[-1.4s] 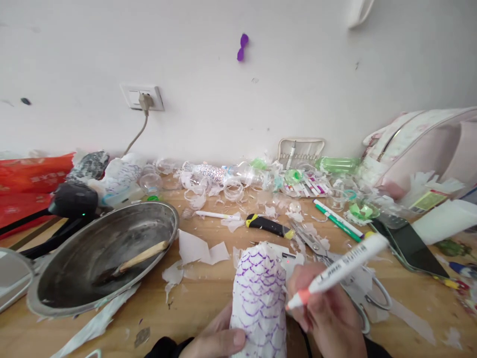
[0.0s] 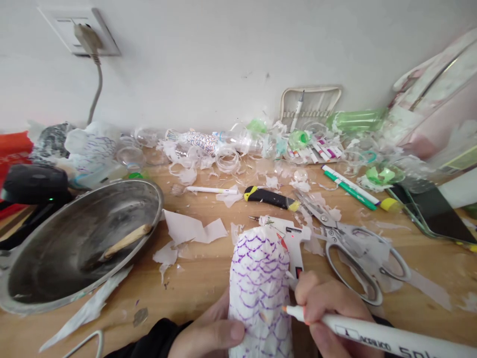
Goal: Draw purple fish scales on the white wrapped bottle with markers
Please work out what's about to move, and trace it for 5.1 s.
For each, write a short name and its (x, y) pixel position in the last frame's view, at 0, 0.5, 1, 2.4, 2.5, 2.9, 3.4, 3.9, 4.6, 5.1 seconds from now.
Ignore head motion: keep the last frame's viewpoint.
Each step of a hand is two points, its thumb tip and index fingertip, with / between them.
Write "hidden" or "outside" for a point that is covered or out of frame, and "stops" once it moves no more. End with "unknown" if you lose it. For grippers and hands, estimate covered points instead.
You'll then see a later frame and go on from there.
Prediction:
white marker with orange tip: (358, 331) (333, 352) (312, 354) (307, 356) outside (319, 347) (316, 350) (294, 352) (315, 349) (348, 324)
left hand: (250, 330)/(280, 284) (245, 305)/(275, 278) (244, 310)/(271, 273) (257, 335)/(270, 277) (256, 333)/(268, 275) (257, 335)/(270, 276) (248, 323)/(266, 268) (254, 350)/(267, 274) (253, 343)/(269, 269) (253, 343)/(269, 269)
right hand: (321, 318)/(309, 328) (312, 356)/(298, 348) (295, 355)/(288, 353) outside (290, 351)/outside (296, 336)/(291, 350) outside/(292, 348) outside/(277, 348) (296, 344)/(290, 356) (295, 320)/(294, 334)

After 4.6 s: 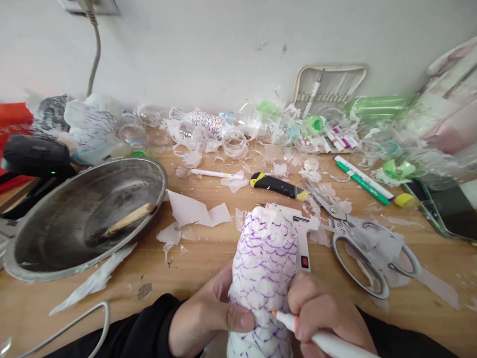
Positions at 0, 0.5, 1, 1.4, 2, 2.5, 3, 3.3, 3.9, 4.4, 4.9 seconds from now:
white marker with orange tip: (328, 342) (370, 321) (338, 348) (310, 350) (308, 353) (343, 337) (340, 343) (331, 340) (312, 347) (326, 348) (322, 355)
left hand: (260, 329)/(277, 257) (260, 329)/(276, 257) (263, 331)/(273, 256) (263, 330)/(271, 260) (263, 326)/(273, 257) (262, 323)/(275, 252) (257, 318)/(271, 250) (246, 285)/(269, 254) (263, 335)/(273, 259) (261, 337)/(273, 260) (258, 347)/(271, 256)
right hand: (309, 336)/(299, 345) (309, 311)/(305, 324) (322, 335)/(312, 344) (292, 334)/(291, 348) (297, 337)/outside (317, 320)/(309, 333) (326, 348)/(314, 349) (314, 338)/(303, 341) (300, 325)/outside (312, 338)/outside outside

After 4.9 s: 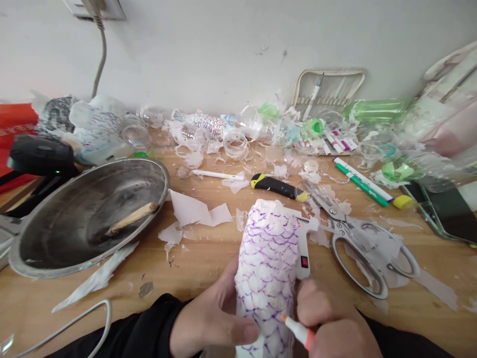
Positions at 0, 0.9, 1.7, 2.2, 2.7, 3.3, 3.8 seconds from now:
white marker with orange tip: (320, 349) (336, 340) (341, 334) (313, 337) (305, 338) (341, 333) (317, 347)
left hand: (258, 343)/(271, 255) (262, 346)/(271, 255) (256, 300)/(265, 250) (261, 337)/(268, 257) (260, 325)/(259, 263) (262, 321)/(260, 256) (261, 320)/(260, 257)
right hand: (315, 355)/outside (315, 324)/(306, 339) outside/(309, 326) (282, 333)/(289, 338) (280, 323)/(276, 335) (295, 310)/(298, 333) (291, 338)/(286, 349)

